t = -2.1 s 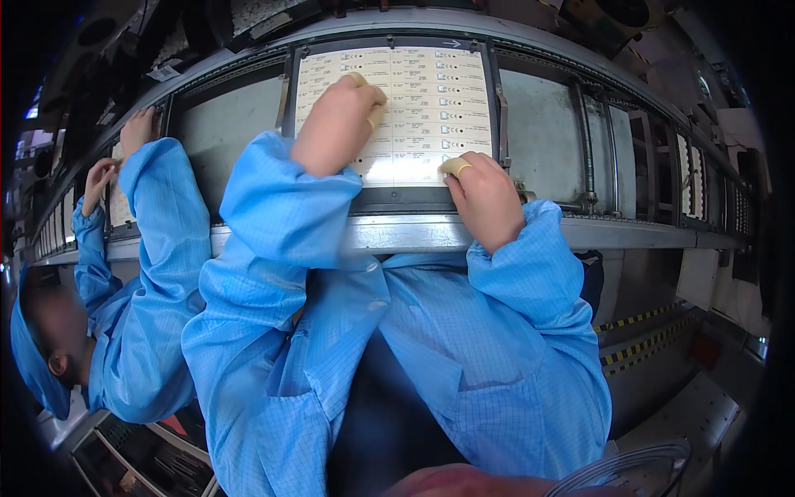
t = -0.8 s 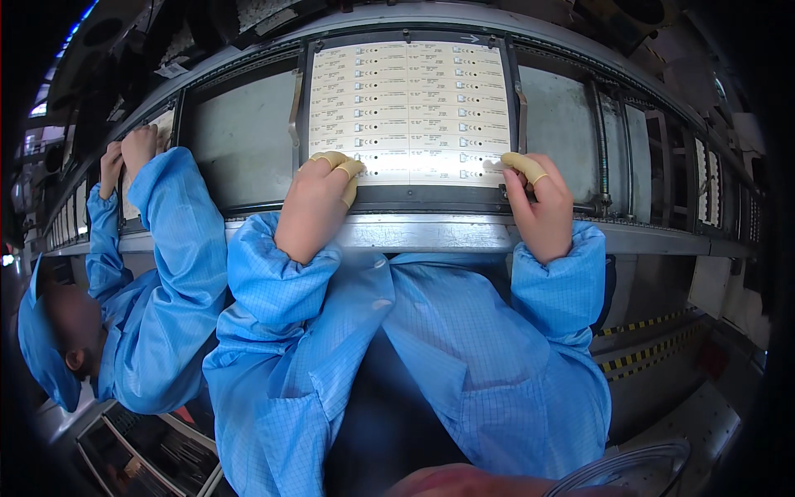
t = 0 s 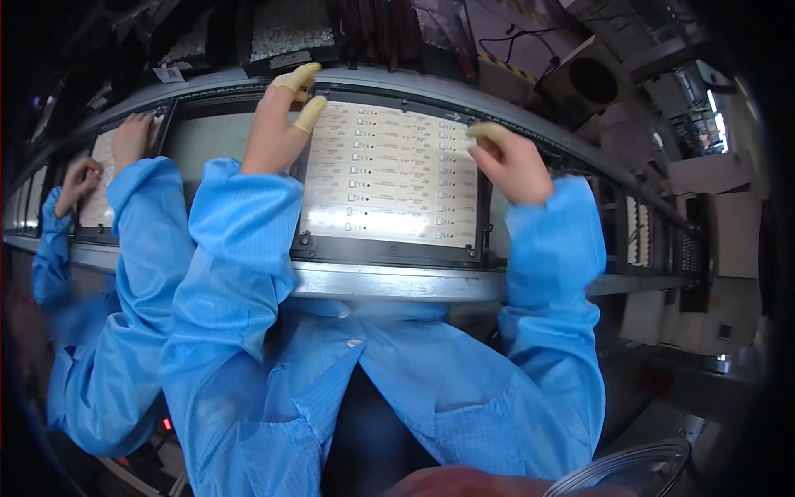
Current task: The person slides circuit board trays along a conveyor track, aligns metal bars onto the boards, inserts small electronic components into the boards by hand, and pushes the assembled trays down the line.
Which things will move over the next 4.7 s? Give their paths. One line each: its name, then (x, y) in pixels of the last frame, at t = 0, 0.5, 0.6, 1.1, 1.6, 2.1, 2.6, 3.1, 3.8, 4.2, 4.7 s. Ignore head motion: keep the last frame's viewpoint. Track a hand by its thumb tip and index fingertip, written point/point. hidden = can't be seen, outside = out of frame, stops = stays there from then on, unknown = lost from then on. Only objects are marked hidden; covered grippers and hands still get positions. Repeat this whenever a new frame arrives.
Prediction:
left hand: (327, 108)/(322, 82) (317, 115)/(313, 102) (319, 114)/(315, 101) (328, 87)/(339, 90) (427, 151)/(419, 163) (416, 169)/(433, 146) (417, 171)/(452, 144) (427, 180)/(451, 145) (444, 197)/(447, 137) (477, 228)/(508, 195) (294, 117)/(294, 114)
right hand: (472, 151)/(473, 135) (416, 48)/(437, 40) (421, 50)/(439, 39) (483, 90)/(485, 63) (434, 219)/(439, 186) (446, 205)/(461, 169) (444, 204)/(457, 172) (453, 211)/(467, 182) (457, 182)/(452, 181) (499, 174)/(496, 167) (377, 47)/(382, 29)

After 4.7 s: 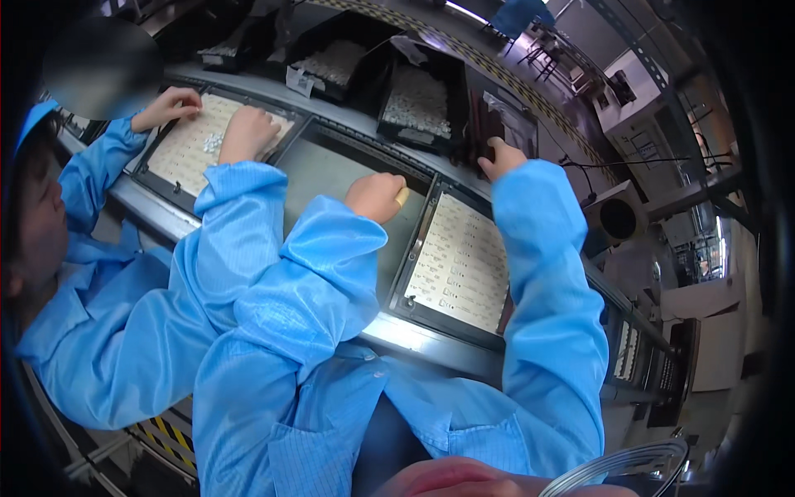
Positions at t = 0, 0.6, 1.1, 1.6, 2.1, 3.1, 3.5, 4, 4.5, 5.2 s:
black tray with cream circuit board: (462, 263) (462, 263) (462, 263) (462, 263) (462, 263) (462, 263) (462, 263) (487, 281) (510, 281) (545, 293)
left hand: (403, 196)/(401, 192) (408, 204)/(406, 202) (471, 181)/(472, 176) (477, 223)/(466, 225) (442, 220)/(423, 217) (465, 253)/(457, 243) (418, 258)/(389, 258) (441, 285)/(428, 286) (335, 223)/(340, 216) (328, 219)/(335, 213)
right hand: (485, 164)/(491, 149) (488, 145)/(490, 146) (565, 203)/(550, 181) (472, 279)/(483, 257) (446, 285)/(466, 258) (444, 279)/(460, 274) (453, 277)/(471, 274) (427, 294)/(452, 276) (469, 297)/(486, 295) (514, 312)/(523, 316)

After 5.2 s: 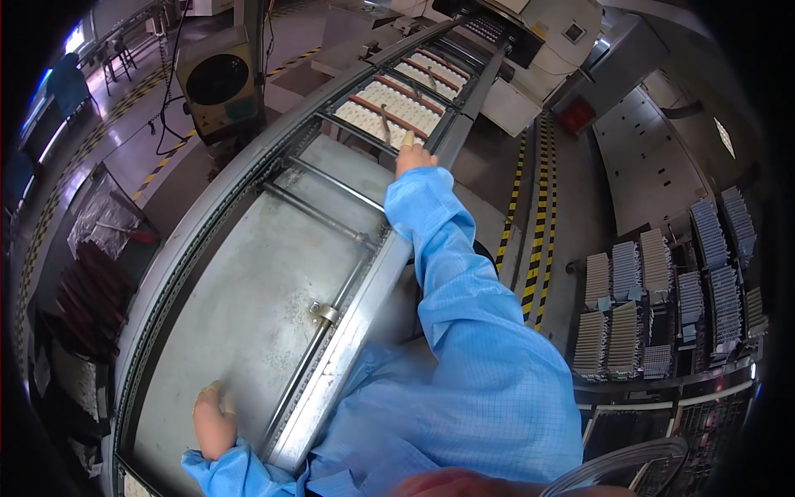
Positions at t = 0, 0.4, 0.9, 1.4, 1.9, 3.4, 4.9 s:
black tray with cream circuit board: (391, 112) (408, 103) stops
black tray with cream circuit board: (134, 487) (134, 487) (134, 487) outside (189, 432) (206, 402) (206, 402)
left hand: (226, 398)/(217, 385) (176, 485)/(155, 480) outside outside (289, 384)/(267, 394) (194, 440)/(188, 430) (193, 445)/(183, 436)
right hand: (397, 161)/(407, 150) (412, 143)/(416, 132) (282, 329)/(275, 316) (283, 319)/(263, 299) (295, 299)/(272, 282) (229, 363)/(220, 362) (201, 397)/(192, 390)

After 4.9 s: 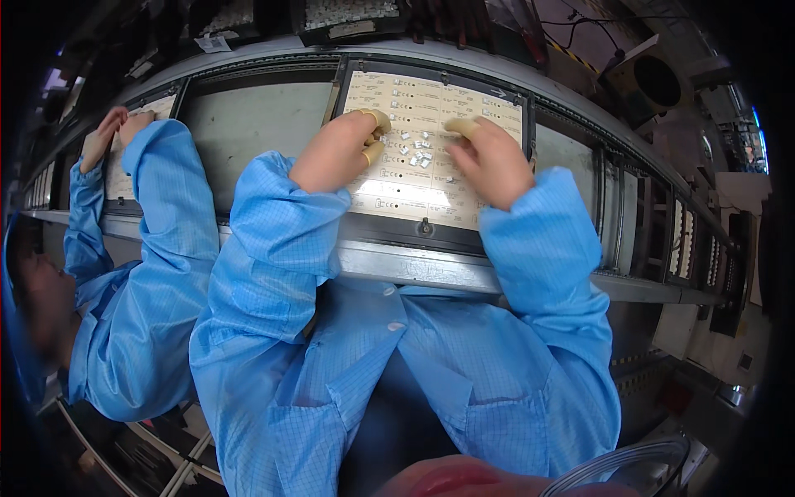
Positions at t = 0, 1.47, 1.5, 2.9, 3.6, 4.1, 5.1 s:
left hand: (377, 146)/(383, 132) (404, 138)/(413, 129) (404, 140)/(412, 130) (381, 161)/(386, 152) (406, 158)/(414, 149) (392, 164)/(397, 153) (381, 183)/(395, 169)
right hand: (456, 147)/(456, 136) (486, 181)/(486, 171) (486, 181)/(486, 172) (497, 196)/(498, 183) (487, 200)/(488, 189) (484, 196)/(483, 184) (499, 206)/(495, 194)

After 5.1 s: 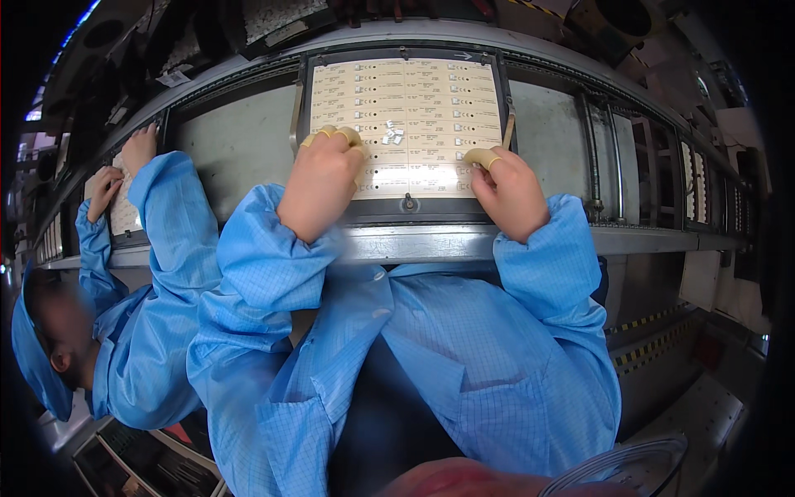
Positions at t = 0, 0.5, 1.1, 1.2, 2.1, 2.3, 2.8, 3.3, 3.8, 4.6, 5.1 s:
left hand: (355, 169)/(365, 153) (374, 149)/(386, 133) (344, 170)/(349, 156) (344, 173)/(351, 159) (353, 176)/(356, 166) (353, 178)/(357, 165) (356, 182)/(362, 169) (393, 150)/(395, 136) (386, 149)/(395, 132) (358, 188)/(364, 177) (370, 190)/(375, 178)
right hand: (478, 169)/(471, 157) (466, 177)/(464, 167) (472, 179)/(469, 167) (471, 178)/(468, 165) (411, 150)/(402, 134) (413, 148)/(402, 133) (444, 156)/(441, 143) (471, 189)/(470, 179) (467, 188)/(464, 176) (432, 143)/(428, 130) (457, 151)/(453, 136)

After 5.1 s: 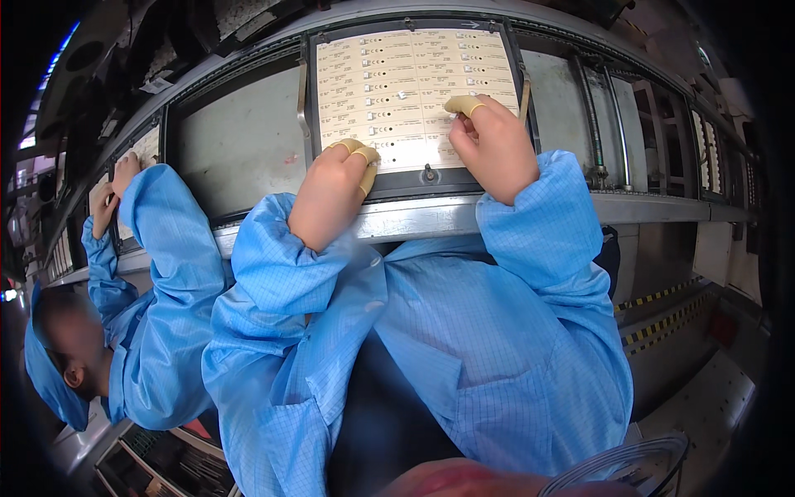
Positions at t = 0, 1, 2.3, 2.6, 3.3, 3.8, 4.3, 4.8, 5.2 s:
black tray with cream circuit board: (708, 152) (399, 94) (426, 100) stops
black tray with cream circuit board: (417, 101) (398, 94) (426, 100) stops
left hand: (372, 170)/(376, 158) (308, 147)/(302, 133) (325, 128)/(322, 116) (310, 125)/(307, 109) (462, 107)/(440, 106) (455, 78)/(457, 51) (461, 98)/(475, 65) (494, 139)/(478, 63) (496, 144)/(482, 65)
right hand: (460, 123)/(453, 107) (404, 91)/(394, 81) outside outside (452, 174)/(465, 135) (482, 126)/(491, 93) (477, 124)/(482, 98) (537, 147)/(540, 133) (506, 114)/(509, 111)

